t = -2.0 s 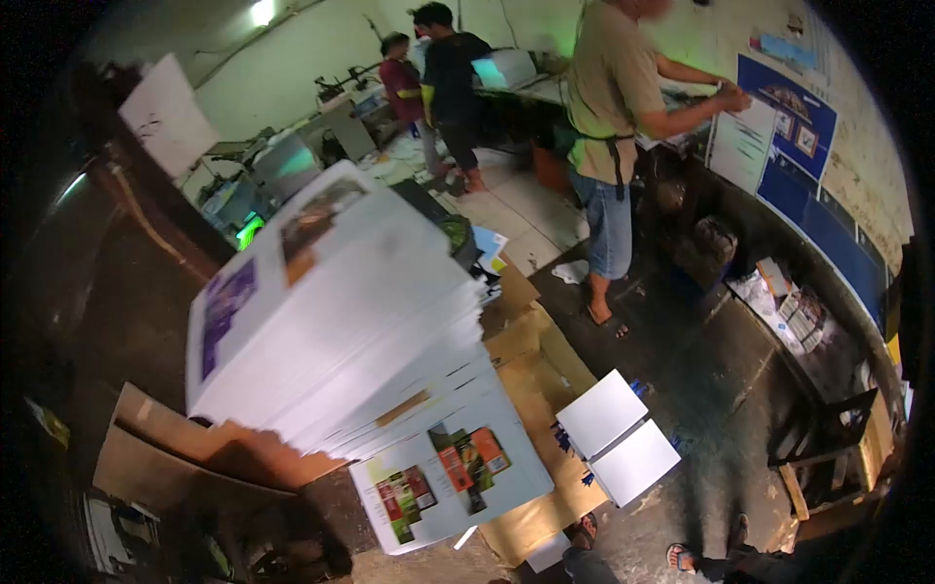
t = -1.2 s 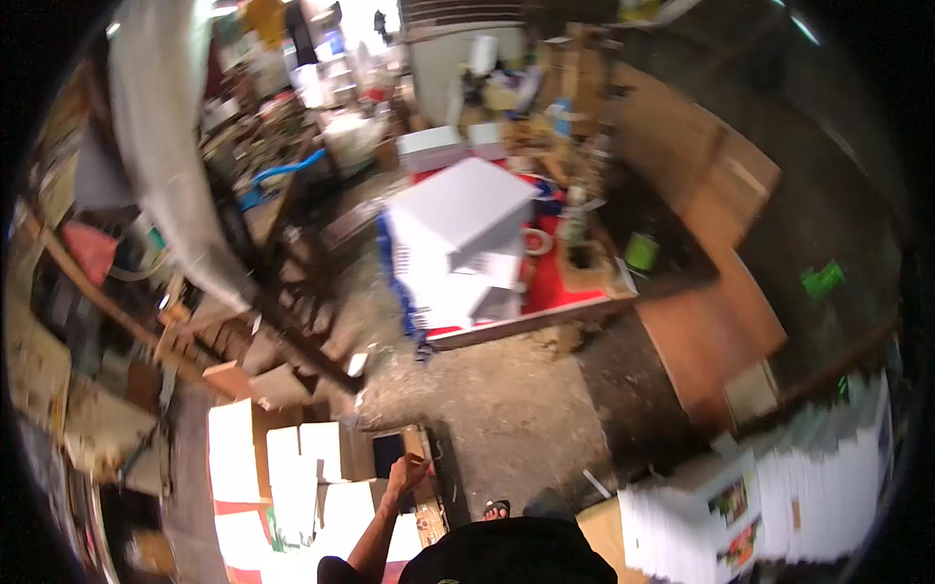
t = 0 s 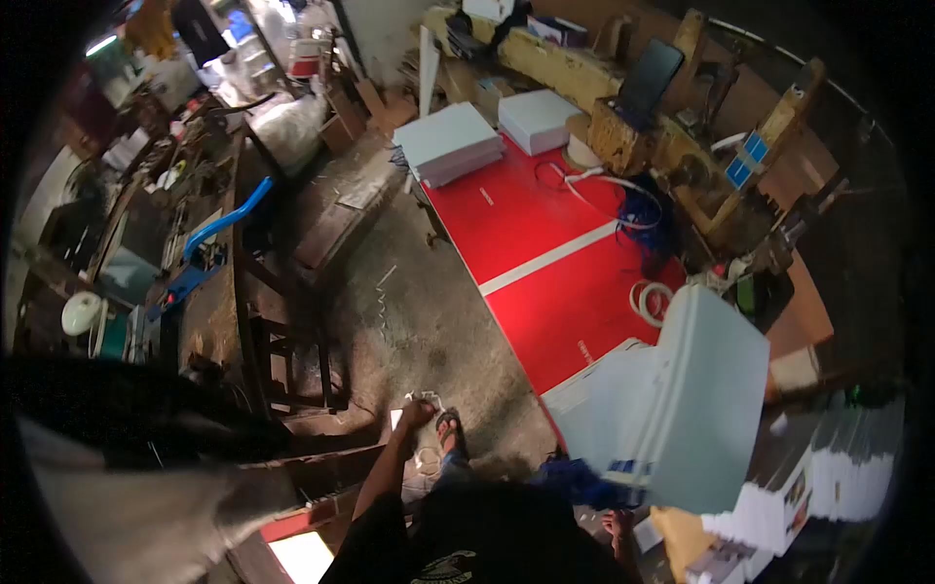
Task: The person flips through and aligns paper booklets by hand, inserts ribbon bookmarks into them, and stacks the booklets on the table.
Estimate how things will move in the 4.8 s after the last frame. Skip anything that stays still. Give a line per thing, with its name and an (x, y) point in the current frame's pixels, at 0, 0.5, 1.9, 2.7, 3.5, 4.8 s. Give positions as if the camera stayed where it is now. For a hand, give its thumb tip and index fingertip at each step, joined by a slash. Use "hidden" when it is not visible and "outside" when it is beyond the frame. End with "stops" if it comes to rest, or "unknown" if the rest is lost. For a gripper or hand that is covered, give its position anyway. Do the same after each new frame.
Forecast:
left hand: (436, 407)/(429, 410) (415, 222)/(413, 219) (426, 144)/(418, 128) (426, 152)/(423, 138) (428, 145)/(413, 147) (428, 140)/(423, 123)
right hand: (596, 514)/(600, 512) (512, 442)/(519, 441) (633, 59)/(649, 42) (605, 99)/(619, 92) (597, 92)/(613, 91) (478, 151)/(483, 173)

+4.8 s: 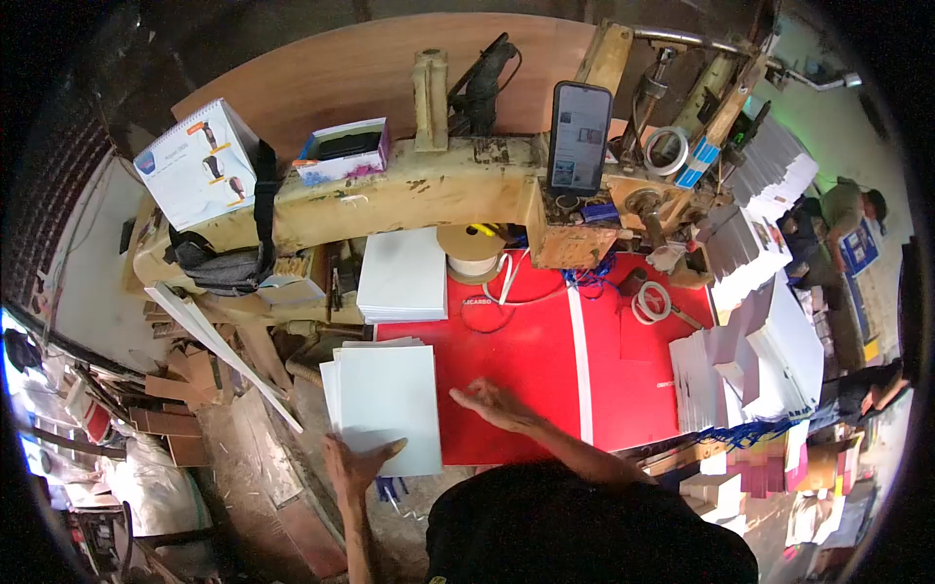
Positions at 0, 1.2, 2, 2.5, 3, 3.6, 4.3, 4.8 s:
stack of white booklets with blue ribbons: (389, 407) (529, 388) (527, 373) (518, 374) (538, 383) (542, 380) (583, 403) (594, 406)
left hand: (401, 447)/(347, 429) (409, 427)/(342, 402) (493, 394)/(486, 380) (528, 411)/(513, 391) (508, 399)/(487, 328) (520, 395)/(506, 350) (561, 410)/(553, 378) (577, 419)/(570, 386)
right hand: (455, 393)/(470, 397) (556, 417)/(571, 371) (564, 384)/(578, 367) (539, 402)/(568, 367) (556, 405)/(555, 362) (570, 404)/(601, 378) (621, 433)/(652, 407) (631, 432)/(659, 404)

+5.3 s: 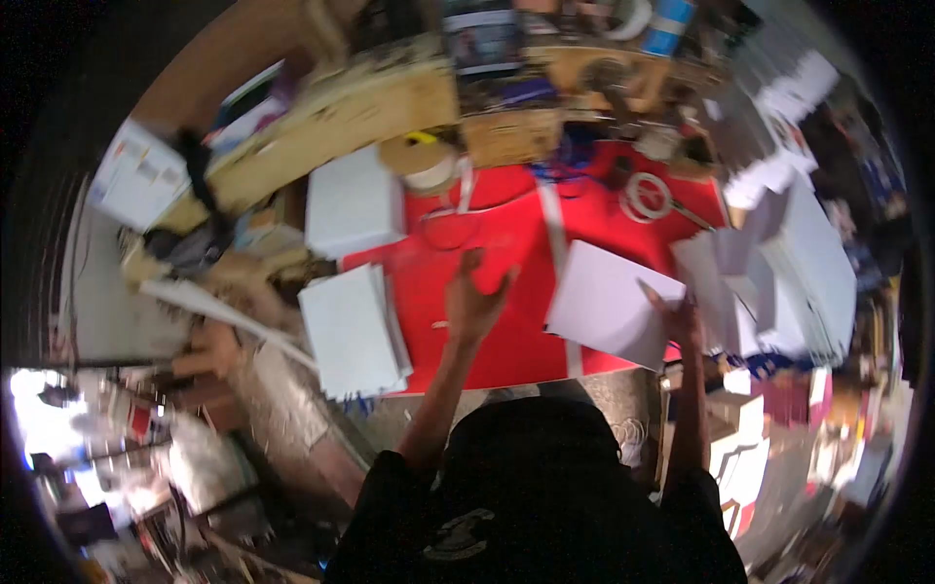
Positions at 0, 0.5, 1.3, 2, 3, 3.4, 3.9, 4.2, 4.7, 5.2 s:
stack of white booklets with blue ribbons: (352, 331) (354, 332) (342, 346) (418, 335) (420, 357) (427, 348) (425, 342) (451, 308) (625, 291) (630, 295)
left hand: (509, 273)/(472, 254) (318, 333)/(335, 359) (361, 401)/(325, 369) (393, 362)/(362, 321) (370, 354)/(350, 334) (406, 368)/(365, 334) (406, 365)/(367, 334) (397, 384)/(408, 366) (561, 287)/(557, 266) (590, 276)/(583, 270)
right hand: (650, 292)/(664, 280) (388, 343)/(398, 336) (361, 380)/(372, 315) (451, 355)/(485, 285) (470, 351)/(474, 317) (451, 371)/(494, 296) (423, 359)/(398, 319) (458, 332)/(484, 295) (706, 338)/(687, 319) (680, 329)/(672, 339)

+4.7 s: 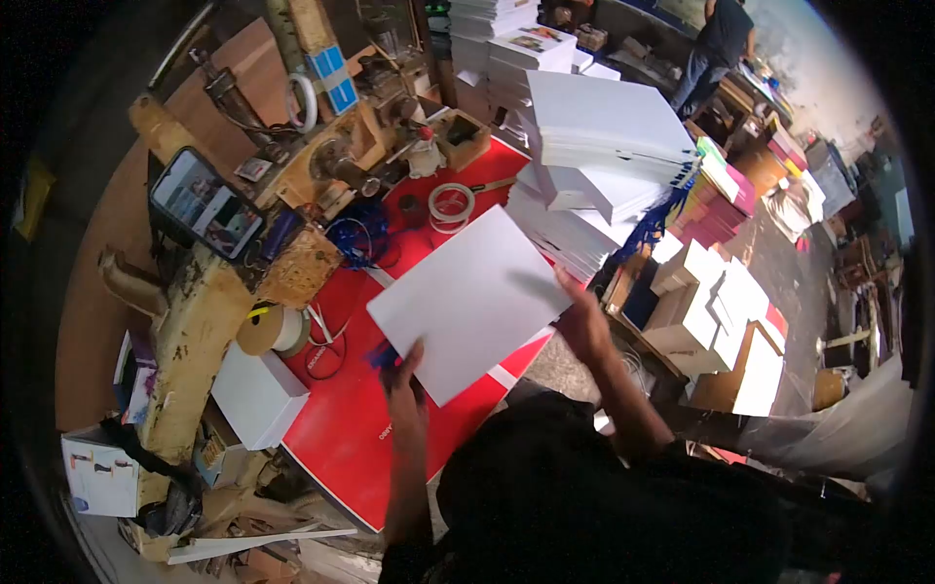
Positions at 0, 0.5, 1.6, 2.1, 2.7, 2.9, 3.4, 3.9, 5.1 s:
stack of white booklets with blue ribbons: (489, 307) (489, 307) (503, 343) hidden hidden hidden hidden (762, 258) hidden
stack of white booklets with blue ribbons: (469, 302) (488, 294) (487, 294) (499, 357) (534, 395) (613, 377) (755, 303) (774, 246) (657, 53)
left hand: (417, 347)/(406, 331) (442, 313)/(438, 311) (444, 344)/(437, 327) (448, 408)/(451, 392) (505, 441)/(491, 409) (587, 408)/(569, 381) (736, 271)/(729, 269) (762, 211)/(764, 196) (645, 41)/(635, 44)
right hand: (558, 275)/(535, 274) (543, 283)/(552, 292) (565, 291)/(556, 296) (567, 369)/(549, 369) (584, 403)/(582, 386) (658, 396)/(647, 373) (767, 341)/(761, 334) (771, 295)/(767, 295) (680, 54)/(673, 59)

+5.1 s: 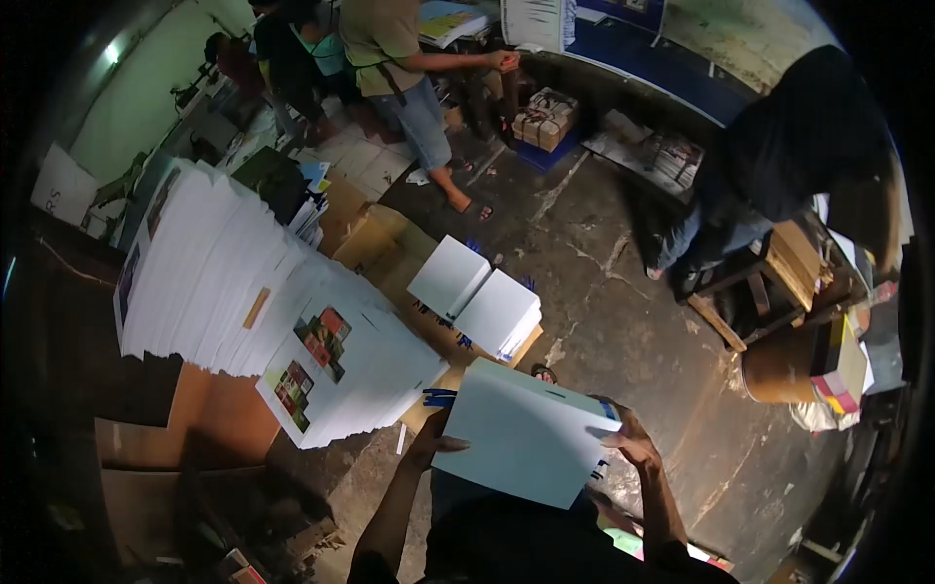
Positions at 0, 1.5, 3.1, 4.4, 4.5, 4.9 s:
stack of white booklets with blue ribbons: (524, 434) (440, 268) (440, 268) hidden hidden hidden
left hand: (464, 448)/(467, 407) (459, 225)/(476, 218) unknown
right hand: (600, 434)/(597, 402) (427, 304)/(455, 295) unknown

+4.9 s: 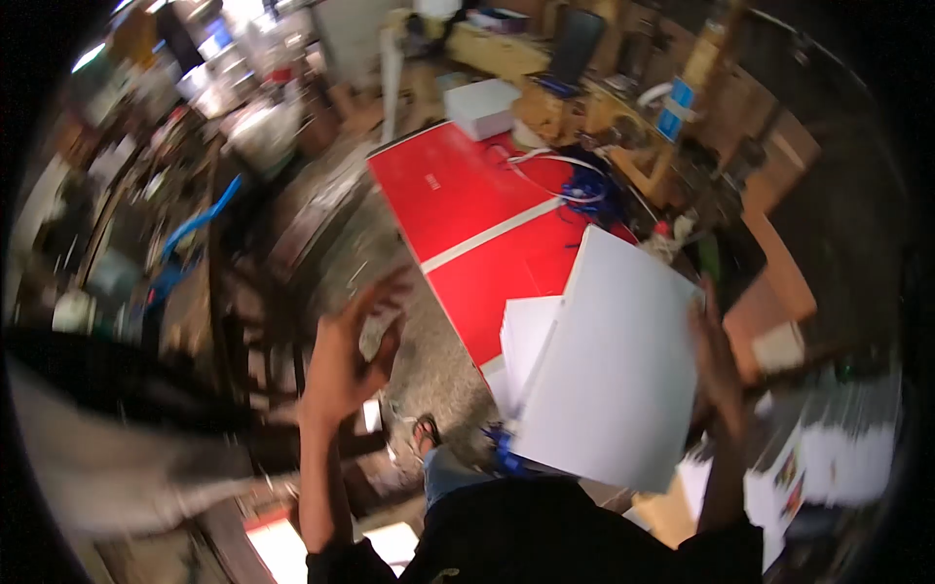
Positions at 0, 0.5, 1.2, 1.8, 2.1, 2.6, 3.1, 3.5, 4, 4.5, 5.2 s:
stack of white booklets with long blue ribbons: (614, 358) (627, 371) (601, 383) (530, 221) (465, 188) (468, 267) (475, 254) stops
left hand: (394, 330)/(406, 272) (484, 388)/(560, 333) (519, 346)/(540, 345) (416, 137)/(415, 118) (414, 163)/(448, 135) (479, 230)/(490, 230) (477, 192)/(476, 184) (461, 184)/(462, 162) unknown
right hand: (698, 301)/(711, 279) (704, 473)/(688, 462) (625, 494)/(636, 508) (372, 365)/(457, 311) (372, 179)/(408, 186) (568, 181)/(590, 209) (549, 56)/(567, 51) (550, 33)/(568, 27) (554, 47)/(568, 39) (550, 75)/(564, 69) (554, 462)/(532, 476)

